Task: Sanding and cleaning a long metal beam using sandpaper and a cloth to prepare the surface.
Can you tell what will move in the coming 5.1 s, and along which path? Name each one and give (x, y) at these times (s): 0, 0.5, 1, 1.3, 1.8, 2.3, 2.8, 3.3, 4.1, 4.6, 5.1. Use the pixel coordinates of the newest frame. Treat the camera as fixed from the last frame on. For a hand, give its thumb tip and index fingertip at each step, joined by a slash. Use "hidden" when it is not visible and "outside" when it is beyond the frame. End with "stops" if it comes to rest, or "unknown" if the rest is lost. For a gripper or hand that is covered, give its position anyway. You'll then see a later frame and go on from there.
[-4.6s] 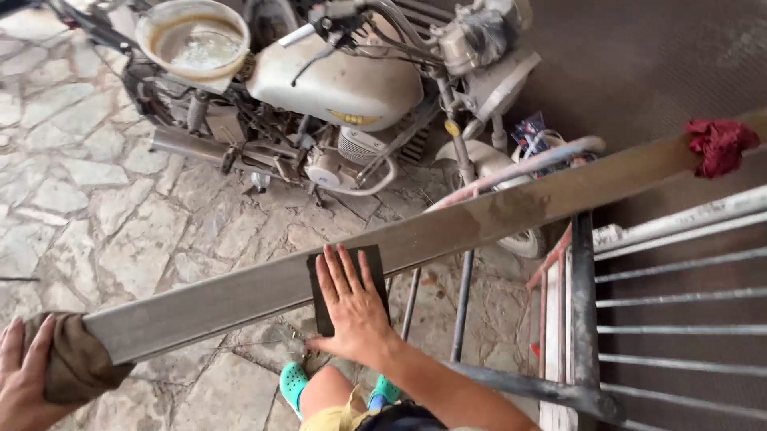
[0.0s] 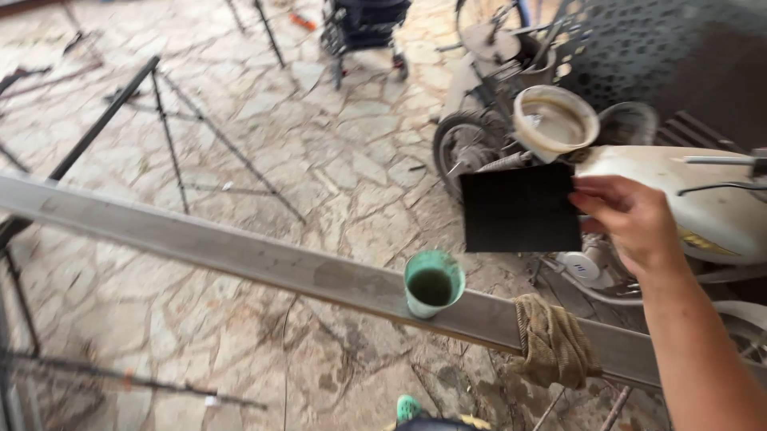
black sandpaper sheet: (520, 210) outside outside outside outside outside outside (694, 369) (691, 355) (662, 346) (655, 336)
brown cloth rag: (551, 341) (551, 341) (551, 341) (551, 341) (521, 340) (525, 342) (532, 346) (536, 343) (544, 342) (550, 339) (542, 335)
right hand: (578, 200)/(577, 180) outside outside outside outside outside (713, 353)/(763, 332) (619, 374)/(683, 319) (621, 348)/(671, 309) (610, 365)/(628, 307) (604, 340)/(627, 294)

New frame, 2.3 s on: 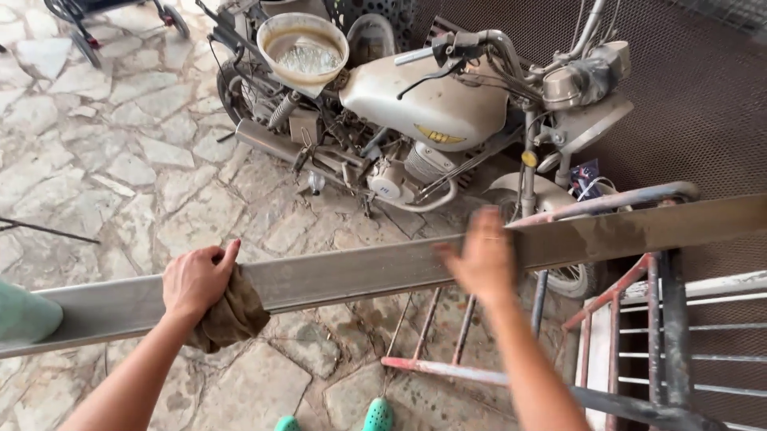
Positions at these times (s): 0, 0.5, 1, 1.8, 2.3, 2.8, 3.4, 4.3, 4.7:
black sandpaper sheet: (494, 254) (424, 255) (359, 275) (349, 265) (331, 265) (337, 255) (333, 291) (345, 260) (301, 260)
brown cloth rag: (230, 309) (232, 311) (231, 308) (236, 304) (237, 300) (238, 297) (235, 297) (238, 295) (242, 294)
left hand: (238, 244)/(227, 265) (237, 244)/(225, 279) (236, 247)/(228, 276) (232, 246)/(226, 269) (229, 241)/(226, 271) stops
right hand: (429, 246)/(477, 209) (365, 255)/(406, 218) (302, 307)/(342, 231) (296, 282)/(329, 226) (296, 302)/(301, 238) (291, 278)/(312, 222) (286, 330)/(292, 263) (296, 284)/(324, 225) (244, 296)/(267, 230)

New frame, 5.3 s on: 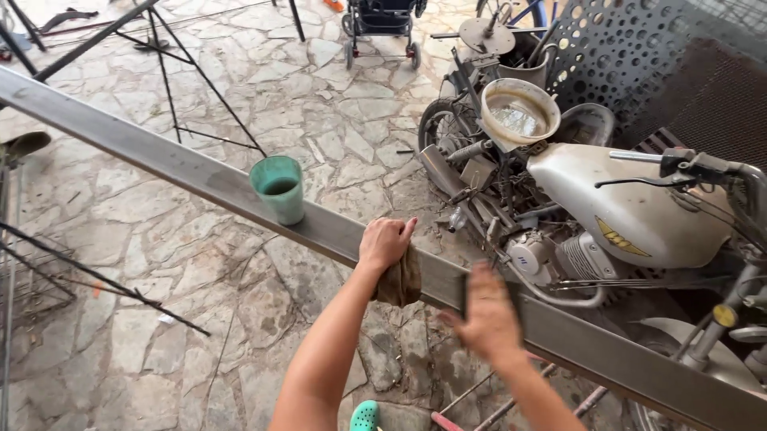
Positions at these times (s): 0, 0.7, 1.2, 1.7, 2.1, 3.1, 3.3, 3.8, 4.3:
black sandpaper sheet: (491, 306) (509, 317) (560, 324) (523, 308) (560, 324) (516, 310) (556, 334) (638, 367) (695, 399)
brown cloth rag: (397, 272) (396, 270) (394, 269) (395, 270) (395, 271) (394, 265) (395, 270) (400, 265) (560, 332)
left hand: (418, 222)/(401, 240) (417, 221)/(401, 241) (412, 219)/(402, 237) (414, 221)/(399, 242) (414, 221)/(400, 241) (399, 322)/(395, 232) (395, 322)/(401, 229) (406, 316)/(417, 242) (567, 363)/(592, 334)
right hand: (434, 317)/(472, 269) (449, 323)/(493, 282) (508, 291)/(553, 274) (470, 309)/(511, 274) (507, 288)/(541, 274) (451, 328)/(501, 285) (492, 362)/(545, 312) (569, 352)/(622, 326) (638, 380)/(687, 355)

